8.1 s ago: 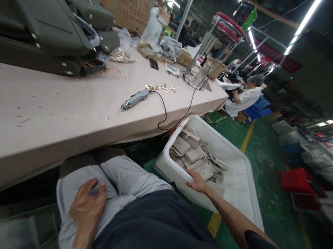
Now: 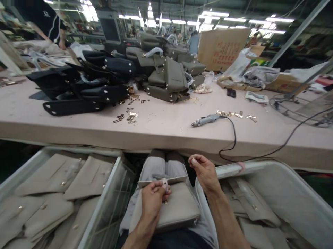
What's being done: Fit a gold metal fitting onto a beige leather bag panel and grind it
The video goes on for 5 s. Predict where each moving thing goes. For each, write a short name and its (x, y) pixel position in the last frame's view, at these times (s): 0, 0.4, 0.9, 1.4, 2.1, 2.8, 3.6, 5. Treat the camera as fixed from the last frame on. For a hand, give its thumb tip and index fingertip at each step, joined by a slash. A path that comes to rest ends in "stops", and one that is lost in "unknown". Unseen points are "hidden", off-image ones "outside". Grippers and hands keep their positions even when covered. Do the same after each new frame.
gold metal fitting: (193, 161) (173, 174) (169, 188) (173, 178) (166, 187) (167, 187) stops
left hand: (170, 182)/(166, 184) (169, 183)/(164, 185) (168, 187)/(164, 185) (169, 186)/(168, 186) (169, 189)/(169, 185) (168, 192)/(170, 186) (169, 192)/(170, 186) (169, 185)/(169, 189)
right hand: (194, 160)/(193, 158) (171, 173)/(173, 169) (171, 187)/(174, 186) (172, 179)/(173, 177) (165, 181)/(166, 180) (165, 182)/(167, 181) (166, 182)/(167, 184) (164, 182)/(167, 184)

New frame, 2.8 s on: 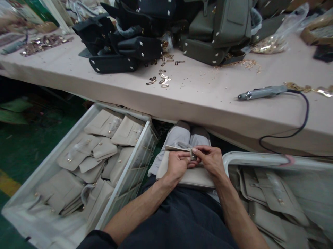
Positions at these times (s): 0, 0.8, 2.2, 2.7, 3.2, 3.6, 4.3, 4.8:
beige leather bag panel: (189, 172) (191, 172) (190, 171) (191, 171) (197, 174) stops
gold metal fitting: (193, 155) (193, 157) (193, 157) (191, 154) (194, 148) (198, 150) stops
left hand: (194, 159)/(196, 154) (194, 159)/(196, 155) (197, 153)/(194, 156) (194, 152)/(188, 150) (192, 145)/(190, 145) (199, 147)/(200, 148) (201, 151)/(200, 149) (201, 152)/(198, 151)
right hand: (193, 150)/(193, 150) (193, 150)/(193, 152) (191, 150)/(192, 152) (197, 156)/(192, 153) (197, 145)/(197, 150) stops

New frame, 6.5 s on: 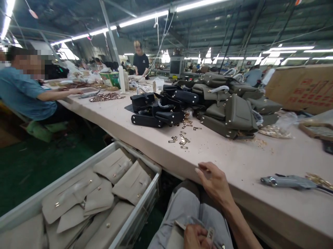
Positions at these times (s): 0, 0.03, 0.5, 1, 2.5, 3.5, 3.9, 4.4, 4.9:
beige leather bag panel: hidden hidden hidden (181, 242) outside outside outside outside outside
gold metal fitting: hidden hidden hidden (207, 230) (215, 234) (217, 238) (217, 244) (214, 241) (212, 240)
gold metal backing plate: hidden hidden (182, 143) (181, 143) (216, 232) (217, 235) (218, 243) (215, 240) (213, 238)
right hand: (198, 171)/(198, 168) (195, 165)/(195, 162) (185, 149)/(184, 147) (186, 150)/(184, 149) (218, 225)/(216, 223) (221, 234)/(215, 225) (224, 244)/(216, 232) (219, 239)/(211, 227) (218, 238)/(211, 227)

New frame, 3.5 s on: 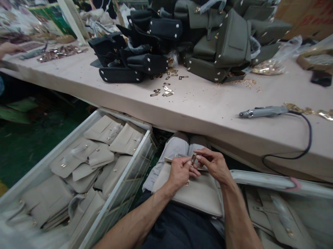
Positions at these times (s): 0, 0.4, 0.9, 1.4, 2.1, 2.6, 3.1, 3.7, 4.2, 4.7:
beige leather bag panel: (193, 191) (193, 191) (192, 192) (192, 193) (189, 183) (187, 172) (186, 171) (186, 174) (186, 171) (187, 168)
grey corded rotary tool: (263, 112) (263, 112) (263, 112) (263, 112) (263, 112) (263, 112) (264, 106) (273, 102) (247, 95) (244, 95)
left hand: (196, 160)/(198, 164) (197, 163)/(198, 168) (195, 161)/(197, 165) (194, 161)/(197, 163) (197, 160)/(194, 165) (194, 158)/(193, 164) stops
right hand: (196, 157)/(193, 153) (198, 162)/(193, 157) (194, 160)/(190, 155) (193, 160)/(189, 155) (193, 156)/(192, 160) (239, 122)/(239, 123) (264, 100)/(276, 104) (280, 89)/(283, 92) (249, 83)/(252, 88) (248, 82)/(249, 89)

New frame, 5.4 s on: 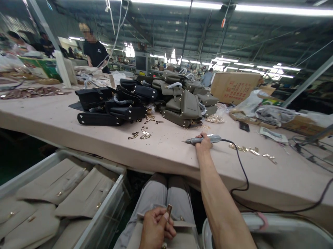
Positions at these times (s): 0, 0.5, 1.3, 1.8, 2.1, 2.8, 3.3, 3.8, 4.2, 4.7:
beige leather bag panel: (166, 237) outside (163, 237) (164, 233) (165, 233) (164, 233) (164, 234) stops
right hand: (202, 132)/(206, 135) (202, 132)/(206, 135) (202, 132)/(205, 135) (203, 132)/(206, 136) (203, 133)/(207, 136) (208, 135)/(211, 139) stops

